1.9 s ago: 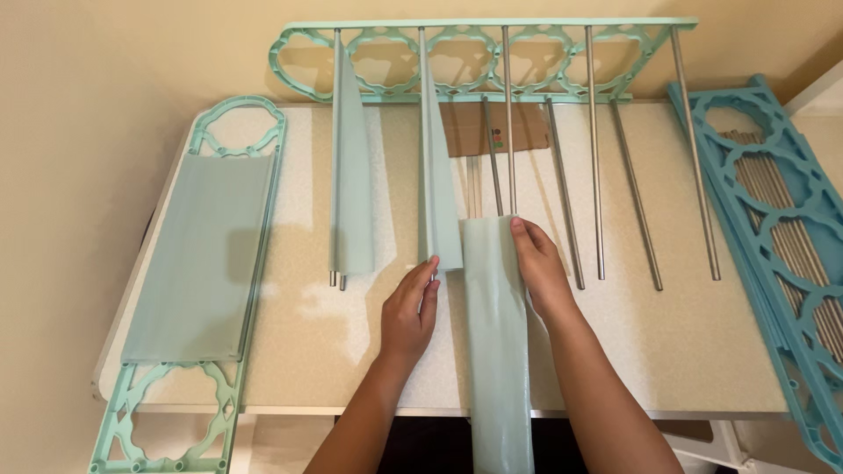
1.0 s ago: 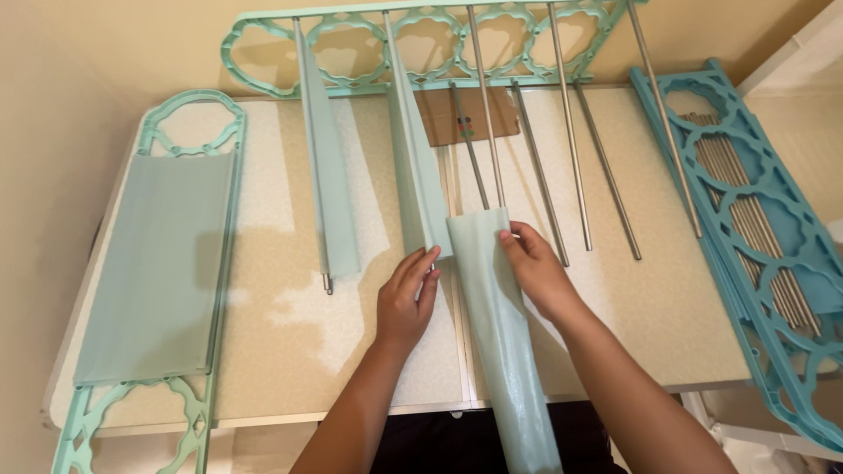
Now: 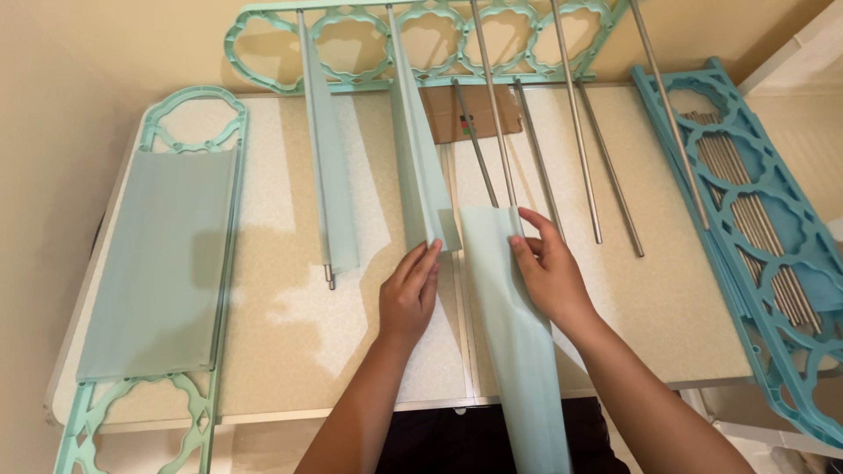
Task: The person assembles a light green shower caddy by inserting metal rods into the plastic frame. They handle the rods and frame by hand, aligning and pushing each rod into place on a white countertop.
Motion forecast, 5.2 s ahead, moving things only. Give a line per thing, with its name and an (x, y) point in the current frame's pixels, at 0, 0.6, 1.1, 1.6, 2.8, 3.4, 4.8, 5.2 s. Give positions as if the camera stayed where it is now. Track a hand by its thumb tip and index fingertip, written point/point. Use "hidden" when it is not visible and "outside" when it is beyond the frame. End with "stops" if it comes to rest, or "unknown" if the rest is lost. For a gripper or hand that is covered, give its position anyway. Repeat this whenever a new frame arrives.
light green fabric shelf sheet: (518, 342) (540, 354) (538, 312) (490, 279) (363, 284) (218, 280) (137, 269) (139, 266)
left hand: (437, 265)/(437, 241) (433, 266)/(434, 242) (428, 274)/(431, 249) (441, 279)/(431, 253) (308, 311)/(306, 283) (133, 335)/(137, 311) (71, 294)/(35, 275) (74, 301)/(52, 287)
right hand: (512, 239)/(520, 211) (527, 290)/(525, 258) (564, 224)/(555, 215) (534, 192)/(515, 175) (405, 273)/(398, 263) (286, 263)/(290, 229) (194, 253)/(201, 216) (197, 251)/(217, 203)

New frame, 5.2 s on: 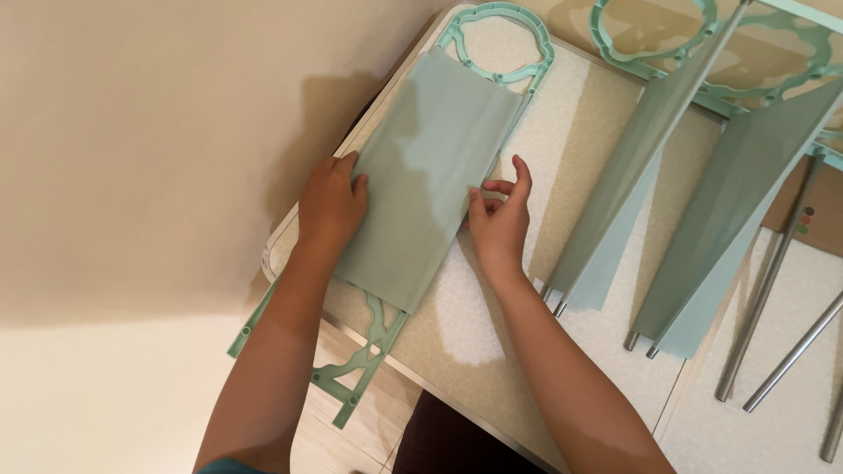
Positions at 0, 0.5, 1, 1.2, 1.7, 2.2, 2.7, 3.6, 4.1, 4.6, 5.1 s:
left hand: (362, 177)/(353, 154) (362, 171)/(352, 159) (358, 168)/(352, 152) (358, 168)/(351, 154) (358, 168)/(355, 151) (329, 211)/(315, 186) (345, 280)/(315, 206) (348, 286)/(321, 204) (328, 239)/(318, 194) (321, 218)/(324, 199) (318, 226)/(320, 205)
right hand: (473, 194)/(516, 160) (457, 207)/(471, 183) (444, 213)/(461, 188) (447, 211)/(462, 189) (447, 209)/(464, 185) (450, 209)/(465, 185) (450, 210)/(464, 185) (454, 207)/(470, 184) (455, 207)/(470, 186) (462, 204)/(471, 190) (465, 206)/(474, 191)

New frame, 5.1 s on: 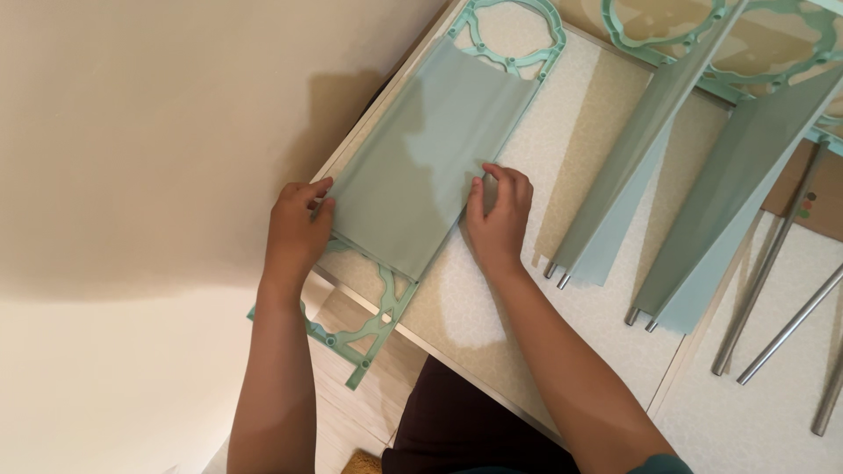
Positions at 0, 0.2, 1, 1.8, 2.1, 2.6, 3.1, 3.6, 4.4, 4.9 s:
light green fabric shelf sheet: (731, 204) (731, 204) (731, 204) (731, 204) (731, 204) (731, 204) (728, 212) (718, 217) (688, 214) (695, 214)
left hand: (330, 202)/(332, 181) (337, 204)/(332, 184) (342, 209)/(334, 189) (431, 239)/(413, 197) (559, 315)/(567, 280) (679, 357)/(675, 305) (672, 345)/(663, 297) (709, 368)/(712, 314) (659, 322)/(630, 272) (675, 310)/(631, 271)
right hand: (475, 183)/(484, 167) (464, 195)/(475, 174) (444, 256)/(456, 221) (528, 302)/(529, 267) (714, 323)/(739, 300) (706, 329)/(725, 305) (715, 322)/(718, 304) (713, 306)/(697, 284) (674, 307)/(677, 288) (693, 308)/(689, 285)

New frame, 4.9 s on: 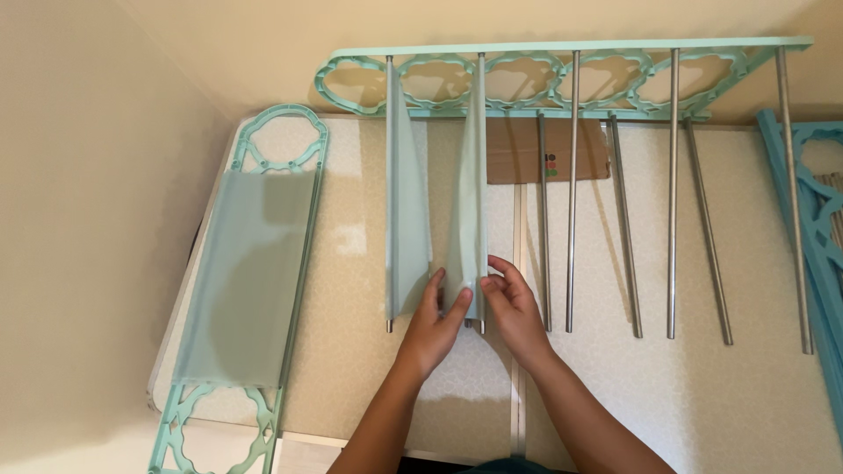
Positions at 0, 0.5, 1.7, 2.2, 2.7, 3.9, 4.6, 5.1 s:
light green fabric shelf sheet: (466, 200) (463, 203) (464, 199) (467, 196) (464, 200) (455, 294) (444, 343) (438, 372)
left hand: (468, 290)/(442, 270) (469, 288)/(452, 270) (426, 329)/(414, 295) (404, 329)/(388, 293) (403, 323)/(390, 282) (403, 317)/(395, 285) (401, 322)/(394, 292) (455, 362)/(425, 327)
right hand: (486, 279)/(482, 260) (481, 282)/(480, 258) (476, 240)/(490, 226) (479, 240)/(492, 227) (475, 247)/(488, 234) (469, 356)/(454, 359) (457, 408)/(450, 388) (447, 433)/(442, 431)

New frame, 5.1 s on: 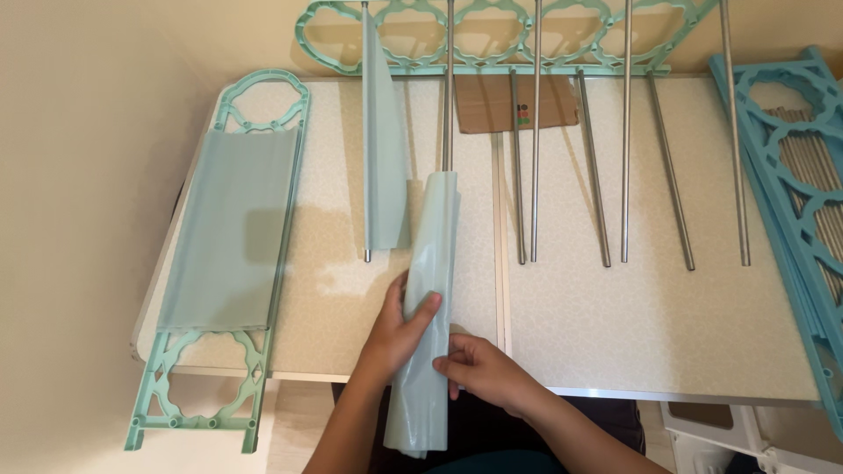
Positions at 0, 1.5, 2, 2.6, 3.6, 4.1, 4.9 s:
light green fabric shelf sheet: (427, 316) (391, 333) (380, 361) (365, 298) (371, 247) (298, 259) (208, 227)
left hand: (439, 292)/(412, 268) (410, 337)/(402, 309) (385, 382)/(380, 346) (381, 319)/(366, 288) (370, 270)/(347, 243) (264, 309)/(219, 279) (149, 231)/(133, 205)
right hand: (435, 362)/(431, 364) (427, 176)/(451, 175) (430, 171)/(452, 174) (441, 183)/(460, 183) (409, 275)/(403, 264) (368, 251)/(367, 241) (270, 242)/(278, 208)

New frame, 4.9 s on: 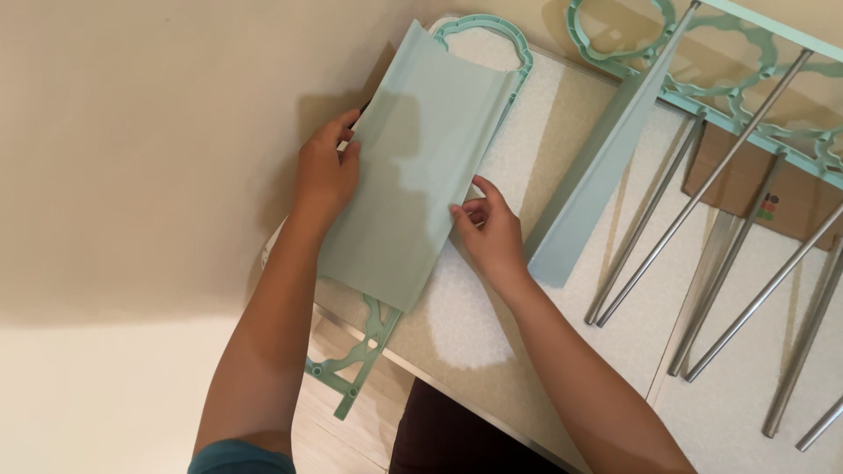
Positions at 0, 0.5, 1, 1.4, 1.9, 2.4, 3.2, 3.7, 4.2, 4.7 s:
light green fabric shelf sheet: (414, 171) (413, 179) (409, 178) (411, 179) (412, 178) (424, 187) stops
light green fabric shelf sheet: (602, 171) (602, 171) (602, 171) (602, 171) (602, 171) (602, 171) (593, 162) (594, 157) (604, 162) (581, 174)
left hand: (354, 145)/(353, 112) (365, 161)/(362, 132) (366, 158)/(360, 138) (363, 158)/(357, 139) (366, 156)/(359, 139) (416, 167)/(406, 136) (547, 260)/(545, 230) (559, 255)/(562, 220) (584, 269)/(580, 232) (554, 269)/(553, 253)
right hand: (453, 211)/(473, 179) (446, 211)/(465, 182) (441, 213)/(449, 192) (439, 214)/(460, 187) (442, 212)/(457, 188) (461, 237)/(470, 209) (582, 245)/(588, 227) (593, 227)/(560, 215) (606, 228)/(562, 218) (571, 248)/(562, 232)

